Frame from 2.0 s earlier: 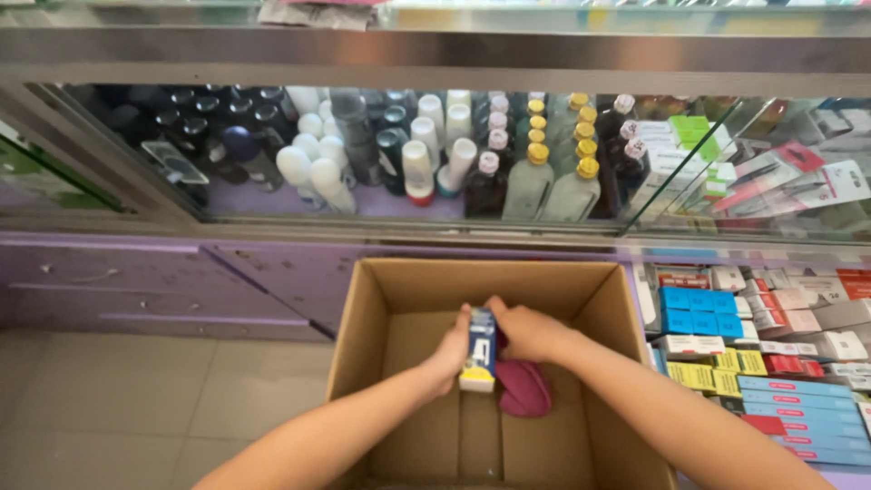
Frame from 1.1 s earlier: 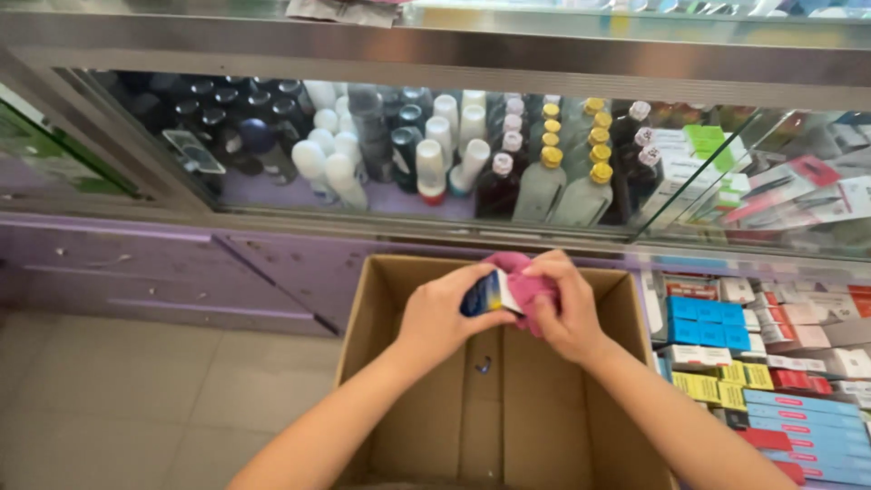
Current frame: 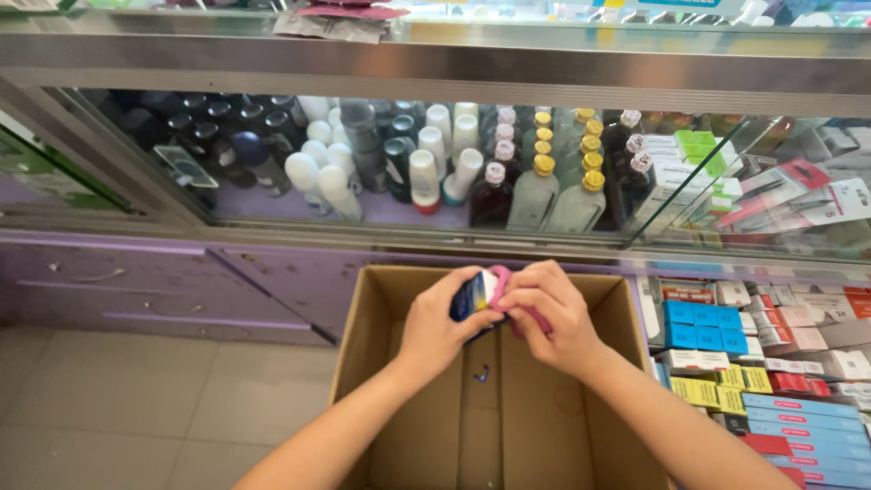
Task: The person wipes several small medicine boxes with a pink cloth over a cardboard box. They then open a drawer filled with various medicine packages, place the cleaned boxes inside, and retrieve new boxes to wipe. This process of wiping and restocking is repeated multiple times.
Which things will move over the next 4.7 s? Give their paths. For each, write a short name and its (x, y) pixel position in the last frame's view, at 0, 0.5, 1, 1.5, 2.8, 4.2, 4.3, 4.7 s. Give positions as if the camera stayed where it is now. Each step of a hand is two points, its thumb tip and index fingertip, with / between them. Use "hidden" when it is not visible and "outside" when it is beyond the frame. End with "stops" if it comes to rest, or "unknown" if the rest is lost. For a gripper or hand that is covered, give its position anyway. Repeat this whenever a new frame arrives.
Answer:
blue, yellow and white medicine box: (476, 301) (479, 326) (447, 298) (460, 308) (481, 326) (460, 303) (464, 305) (468, 317)
pink cloth: (517, 297) (513, 286) (474, 324) (488, 310) (524, 315) (491, 330) (472, 332) (491, 324)
left hand: (503, 316)/(480, 273) (469, 279)/(497, 285) (416, 253)/(467, 267) (428, 266)/(467, 255) (473, 277)/(499, 277) (447, 267)/(458, 253) (449, 269)/(459, 253) (461, 279)/(473, 264)
right hand: (509, 304)/(509, 298) (511, 296)/(516, 283) (483, 355)/(475, 347) (489, 338)/(480, 332) (511, 297)/(511, 285) (475, 373)/(464, 366) (477, 358)/(469, 351) (482, 324)/(479, 314)

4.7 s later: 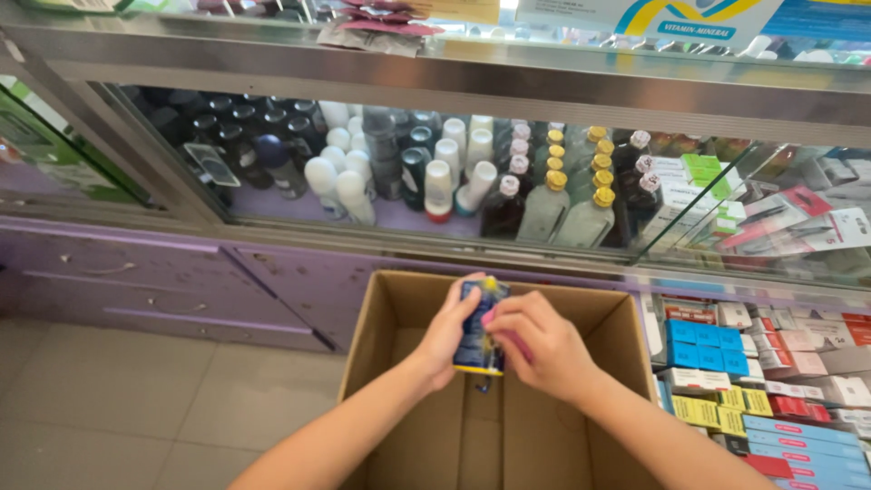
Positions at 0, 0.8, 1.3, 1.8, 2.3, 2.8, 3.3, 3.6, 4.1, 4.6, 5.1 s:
blue, yellow and white medicine box: (480, 327) (465, 305) (485, 332) (495, 321) (493, 310) (501, 323) (493, 315) (494, 333) (500, 342) (502, 340) (499, 350)
pink cloth: (506, 333) (503, 329) (519, 305) (536, 327) (530, 317) (537, 324) (536, 321) (531, 340) (539, 330) (552, 324) (542, 334)
left hand: (476, 289)/(487, 276) (442, 272)/(464, 267) (485, 292)/(502, 271) (499, 312)/(497, 263) (504, 331)/(503, 281) (507, 346)/(514, 293) (506, 337)/(501, 286) (499, 324)/(495, 280) (509, 332)/(513, 295) (505, 338)/(511, 300) (496, 340)/(512, 301)
right hand: (497, 333)/(495, 323) (492, 361)/(477, 350) (506, 337)/(503, 333) (526, 323)/(529, 315) (529, 327)/(526, 321) (527, 323)/(525, 316) (526, 320)/(526, 314) (522, 327)/(525, 309) (527, 329)/(533, 323) (530, 326)/(553, 305) (527, 331)/(544, 324)

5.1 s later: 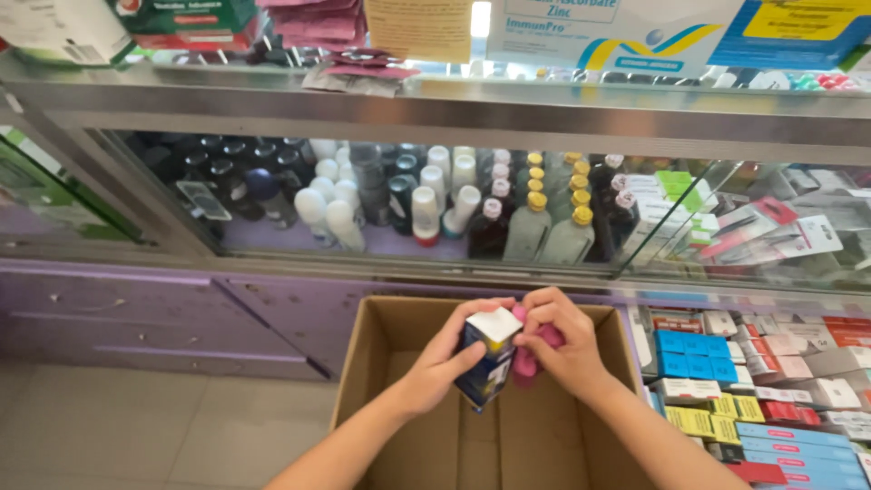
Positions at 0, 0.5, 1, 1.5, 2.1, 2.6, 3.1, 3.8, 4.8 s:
blue, yellow and white medicine box: (487, 355) (502, 368) (797, 347) outside outside (863, 362) hidden hidden hidden
pink cloth: (533, 342) (539, 380) stops
left hand: (483, 346)/(497, 307) (516, 375)/(513, 327) (802, 375)/(839, 311) outside outside (846, 375)/(854, 354) (845, 382)/(849, 361) outside outside
right hand: (515, 337)/(531, 329) (537, 372)/(534, 331) (812, 366)/(818, 330) outside outside outside (863, 366)/(865, 360) outside outside

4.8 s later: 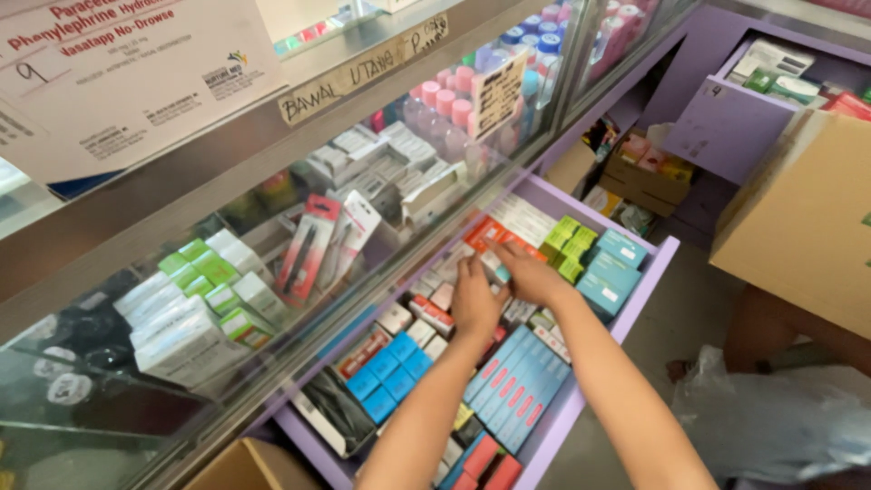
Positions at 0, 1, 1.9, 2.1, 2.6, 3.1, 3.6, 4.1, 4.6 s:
pair of slim white and teal medicine boxes: (495, 269) outside outside outside outside outside outside outside outside
left hand: (507, 287)/(477, 250) outside outside outside outside outside outside outside outside
right hand: (508, 290)/(486, 239) outside outside outside outside outside outside outside outside

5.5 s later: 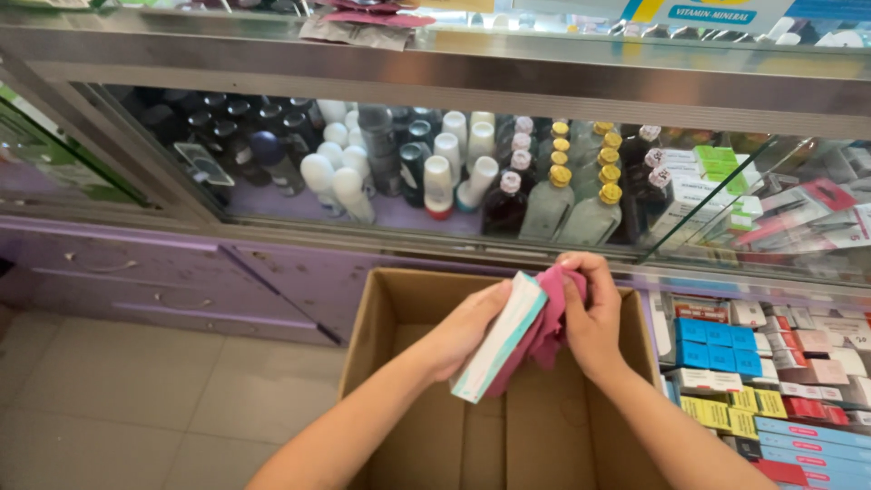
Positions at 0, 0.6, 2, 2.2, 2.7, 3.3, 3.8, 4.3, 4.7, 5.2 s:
pink cloth: (543, 324) (530, 340) (534, 348) (517, 361) (524, 373) (500, 406) (497, 397) (548, 356) (519, 379) (499, 383)
pair of slim white and teal medicine boxes: (499, 338) (496, 345) (497, 331) (480, 321) (498, 338) (485, 324) (478, 306) (505, 329) (486, 316) (484, 321)
left hand: (508, 283)/(539, 299) (508, 287)/(533, 301) (492, 272)/(519, 292) (472, 261)/(505, 286) (491, 273)/(522, 271) (472, 264)/(507, 251) (462, 258)/(479, 234) (496, 279)/(519, 258) (474, 269)/(495, 243) (486, 274)/(513, 252)
right hand: (563, 278)/(565, 269) (532, 291)/(533, 282) (526, 305)/(522, 293) (514, 323)/(508, 313) (518, 324)/(508, 311) (504, 353)/(484, 347) (495, 365)/(478, 357) (529, 308)/(525, 298) (513, 333)/(501, 325) (505, 343)/(492, 334)

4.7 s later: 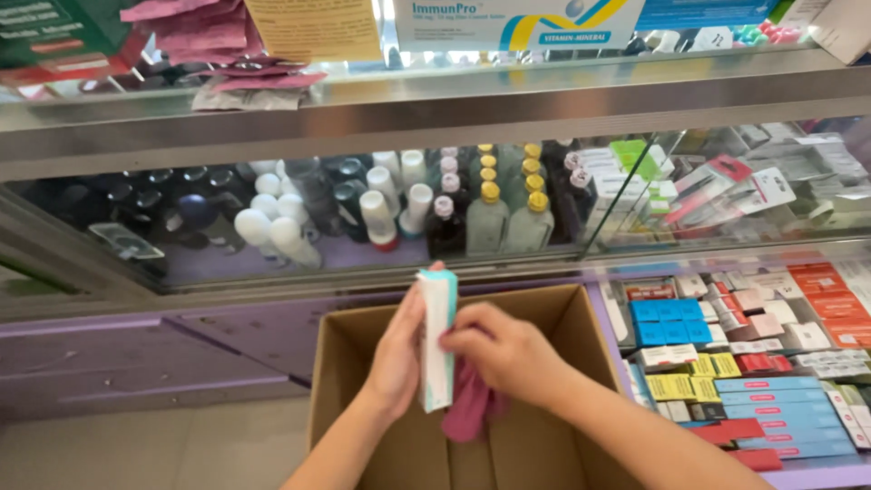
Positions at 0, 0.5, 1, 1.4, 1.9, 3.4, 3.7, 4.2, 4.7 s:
pink cloth: (471, 399) (456, 405) (447, 422) (443, 423) (441, 423) (469, 374) (446, 437) (466, 365) (469, 408)
pair of slim white and teal medicine boxes: (437, 340) (434, 346) (429, 349) (427, 350) (426, 350) (432, 368) (422, 353) (435, 361) (433, 351)
left hand: (417, 297)/(436, 268) (427, 301)/(452, 274) (423, 303)/(450, 278) (422, 304)/(449, 278) (421, 303)/(448, 279) (441, 313)/(456, 290) (419, 300)/(434, 278) (436, 307)/(450, 286) (406, 297)/(423, 273)
right hand: (464, 353)/(449, 348) (456, 364)/(441, 359) (443, 380)/(428, 376) (442, 383)/(424, 377) (441, 382)/(423, 376) (462, 338)/(457, 329) (439, 417)/(421, 416) (458, 329)/(457, 318) (452, 371)/(455, 352)

